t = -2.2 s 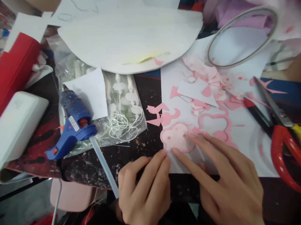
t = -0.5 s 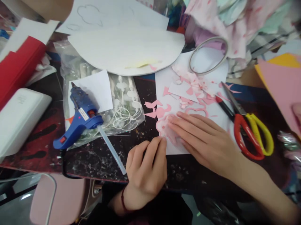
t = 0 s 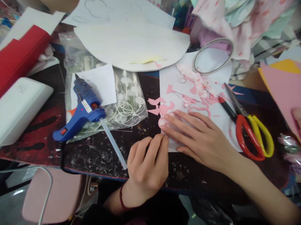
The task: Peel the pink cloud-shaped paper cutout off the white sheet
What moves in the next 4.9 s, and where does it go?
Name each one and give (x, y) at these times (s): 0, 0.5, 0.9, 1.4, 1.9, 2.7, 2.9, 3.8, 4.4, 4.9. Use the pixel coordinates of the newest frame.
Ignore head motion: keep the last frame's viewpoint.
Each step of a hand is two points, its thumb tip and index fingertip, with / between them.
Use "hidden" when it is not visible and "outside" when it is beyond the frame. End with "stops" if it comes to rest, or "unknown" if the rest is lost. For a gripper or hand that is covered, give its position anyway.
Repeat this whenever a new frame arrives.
left hand: (160, 148)/(168, 138) (160, 147)/(167, 137) (156, 149)/(162, 144) (154, 146)/(162, 139) (154, 149)/(164, 141) (151, 144)/(160, 138) (152, 147)/(161, 139) (151, 149)/(162, 139) (151, 146)/(162, 140) (152, 146)/(163, 139)
right hand: (174, 145)/(163, 126) (176, 140)/(162, 127) (176, 139)/(162, 126) (176, 138)/(162, 126) (176, 139)/(162, 126) (176, 140)/(162, 125) (176, 140)/(162, 125) (177, 140)/(162, 126) (184, 144)/(172, 129) (185, 148)/(175, 132)

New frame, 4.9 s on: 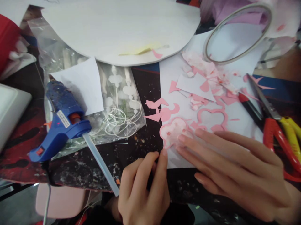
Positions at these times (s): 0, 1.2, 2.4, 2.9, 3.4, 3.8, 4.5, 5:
blue hot glue gun: (66, 118) (66, 118) (66, 118) (66, 118) (67, 119) (55, 124) outside hidden
left hand: (152, 164)/(165, 154) (152, 166)/(165, 155) (153, 165)/(165, 156) outside (58, 147)/(34, 129) (46, 153)/(32, 125) (101, 221)/(106, 189) (115, 199)/(134, 174)
right hand: (195, 166)/(182, 147) (182, 156)/(164, 135) (184, 155)/(166, 136) (183, 153)/(165, 137) (183, 153)/(164, 143) (183, 153)/(163, 142) (183, 155)/(165, 140) (183, 155)/(166, 140)

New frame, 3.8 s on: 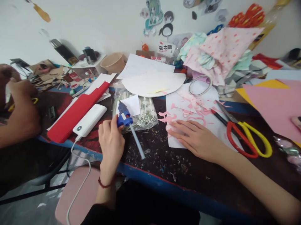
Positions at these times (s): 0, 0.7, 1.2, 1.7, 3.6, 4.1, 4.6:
blue hot glue gun: (124, 116) (130, 137) (142, 122) hidden (130, 117) stops
left hand: (119, 126)/(117, 116) (142, 145)/(143, 137) (149, 133)/(155, 128) unknown
right hand: (180, 139)/(168, 131) (180, 139)/(169, 131) (180, 139)/(169, 130) (180, 139)/(169, 129) (180, 139)/(169, 130) (181, 139)/(169, 129) (182, 140)/(171, 125)

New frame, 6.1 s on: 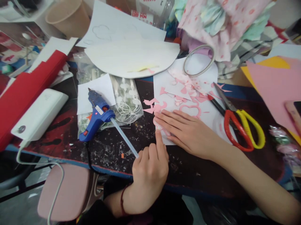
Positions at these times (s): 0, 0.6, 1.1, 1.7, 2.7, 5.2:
blue hot glue gun: (99, 111) (99, 111) (99, 111) (99, 111) (99, 111) (104, 122)
left hand: (159, 146)/(158, 130) (159, 147)/(158, 131) (160, 147)/(160, 129) (159, 151)/(156, 136) (160, 149)/(158, 134) (100, 134)/(93, 119)

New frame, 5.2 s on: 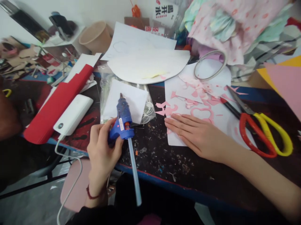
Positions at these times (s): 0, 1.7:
blue hot glue gun: (123, 121) (139, 146)
left hand: (119, 132)/(114, 118) (135, 157)/(135, 170)

